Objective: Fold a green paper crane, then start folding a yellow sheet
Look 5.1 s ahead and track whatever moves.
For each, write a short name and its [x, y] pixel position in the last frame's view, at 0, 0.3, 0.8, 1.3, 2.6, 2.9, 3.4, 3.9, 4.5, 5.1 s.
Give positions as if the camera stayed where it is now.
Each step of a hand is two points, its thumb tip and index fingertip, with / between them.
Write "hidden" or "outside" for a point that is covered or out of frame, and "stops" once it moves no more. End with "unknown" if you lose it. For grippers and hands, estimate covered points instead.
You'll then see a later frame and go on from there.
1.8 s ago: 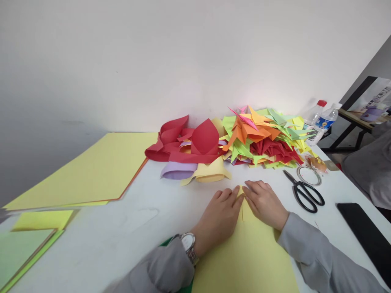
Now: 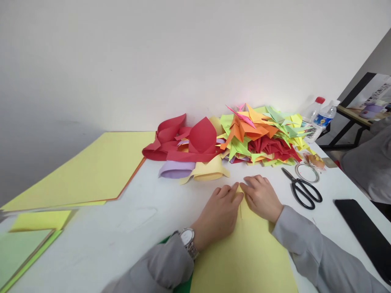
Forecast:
left hand: [233, 208]/[240, 201] [233, 207]/[240, 198] [240, 211]/[240, 199] [242, 213]/[241, 199] [242, 217]/[243, 198] [242, 217]/[241, 199] [243, 217]/[242, 193] [245, 214]/[244, 188] stops
right hand: [246, 191]/[240, 186] [245, 192]/[240, 185] [241, 202]/[239, 183] [240, 203]/[239, 184] [241, 198]/[239, 184] [241, 198]/[239, 184] [243, 197]/[244, 192] [243, 197]/[244, 192] [250, 206]/[250, 200] [271, 222]/[267, 221]

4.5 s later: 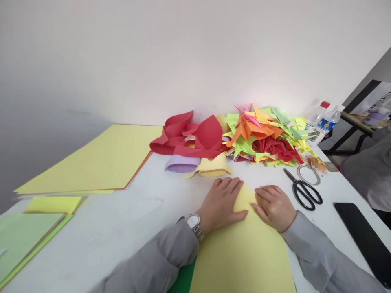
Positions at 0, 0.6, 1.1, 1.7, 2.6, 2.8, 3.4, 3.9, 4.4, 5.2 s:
left hand: [246, 210]/[246, 185] [246, 210]/[246, 184] [246, 210]/[246, 185] [246, 211]/[242, 185] [247, 211]/[242, 186] [247, 210]/[242, 185] [242, 215]/[238, 191] [237, 225]/[233, 198] [228, 238]/[225, 206] [205, 258]/[212, 220]
right hand: [252, 203]/[252, 198] [272, 220]/[268, 218] [279, 221]/[272, 221] [250, 185]/[243, 181] [247, 190]/[243, 182] [246, 190]/[243, 183] [248, 190]/[242, 184] [249, 190]/[243, 185] stops

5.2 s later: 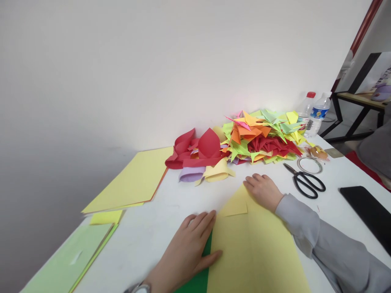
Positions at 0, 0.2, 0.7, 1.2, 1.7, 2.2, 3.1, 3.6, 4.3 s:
yellow paper sheet with folded corners: [252, 243] [252, 242] [251, 242] [252, 237] [250, 235] [246, 232] [245, 233] stops
left hand: [217, 250]/[219, 217] [216, 250]/[219, 218] [214, 228]/[212, 222] [246, 195]/[243, 185] [246, 192]/[244, 181] [245, 186]/[242, 192] [245, 190]/[242, 196] stops
right hand: [251, 188]/[247, 186] [251, 188]/[247, 186] [251, 188]/[246, 186] [251, 185]/[246, 181] [246, 187]/[246, 188] [244, 191]/[247, 195] [245, 194]/[248, 199] [245, 197]/[248, 202] [245, 197]/[249, 203]

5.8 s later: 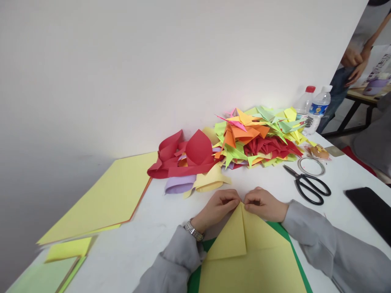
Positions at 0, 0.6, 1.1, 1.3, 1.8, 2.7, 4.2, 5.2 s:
left hand: [242, 201]/[237, 212] [244, 200]/[238, 211] [244, 199]/[235, 211] [245, 201]/[238, 211] [244, 198]/[236, 209] [243, 198]/[238, 209] [249, 203]/[241, 212] [250, 204]/[239, 213]
right hand: [244, 207]/[249, 212] [243, 206]/[248, 211] [243, 205]/[247, 210] [243, 205]/[247, 211] [242, 205]/[248, 211] [244, 201]/[250, 209] [241, 201]/[246, 204] [242, 201]/[246, 206]

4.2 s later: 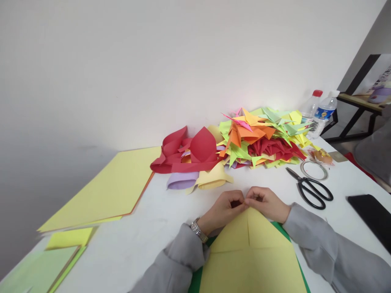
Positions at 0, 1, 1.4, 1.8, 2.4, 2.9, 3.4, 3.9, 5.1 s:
yellow paper sheet with folded corners: [250, 256] [251, 257] [251, 257] [250, 256] [250, 255] [250, 255] [250, 256] [248, 254] [248, 248]
left hand: [252, 203]/[243, 212] [252, 204]/[241, 213] [252, 204]/[242, 212] [250, 203]/[243, 211] [249, 203]/[242, 210] [249, 202]/[242, 210] [248, 198]/[241, 209] [244, 195]/[242, 204] [239, 187]/[235, 194]
right hand: [243, 201]/[248, 204] [244, 201]/[248, 206] [246, 193]/[253, 205] [246, 199]/[248, 204] [244, 198]/[248, 202] [245, 197]/[249, 203] [246, 200]/[249, 204] [247, 200]/[250, 205] [253, 204]/[261, 208]

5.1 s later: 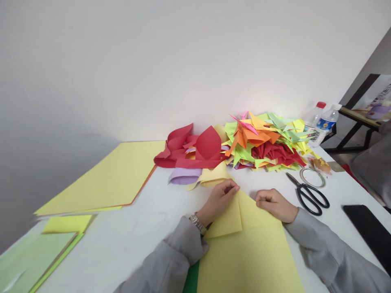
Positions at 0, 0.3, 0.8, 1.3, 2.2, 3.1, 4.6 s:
yellow paper sheet with folded corners: [246, 247] [248, 246] [251, 244] [254, 243] [247, 251] [251, 250] [266, 242]
left hand: [241, 187]/[237, 194] [238, 183]/[233, 192] [236, 181]/[230, 190] [235, 181]/[230, 189] [250, 198]/[245, 206] [248, 201]/[243, 208] [243, 204]/[236, 210]
right hand: [254, 205]/[261, 210] [260, 206]/[265, 209] [273, 207]/[276, 210] [280, 207]/[281, 210] [249, 199]/[254, 205] [253, 196]/[258, 199] [270, 180]/[273, 183]

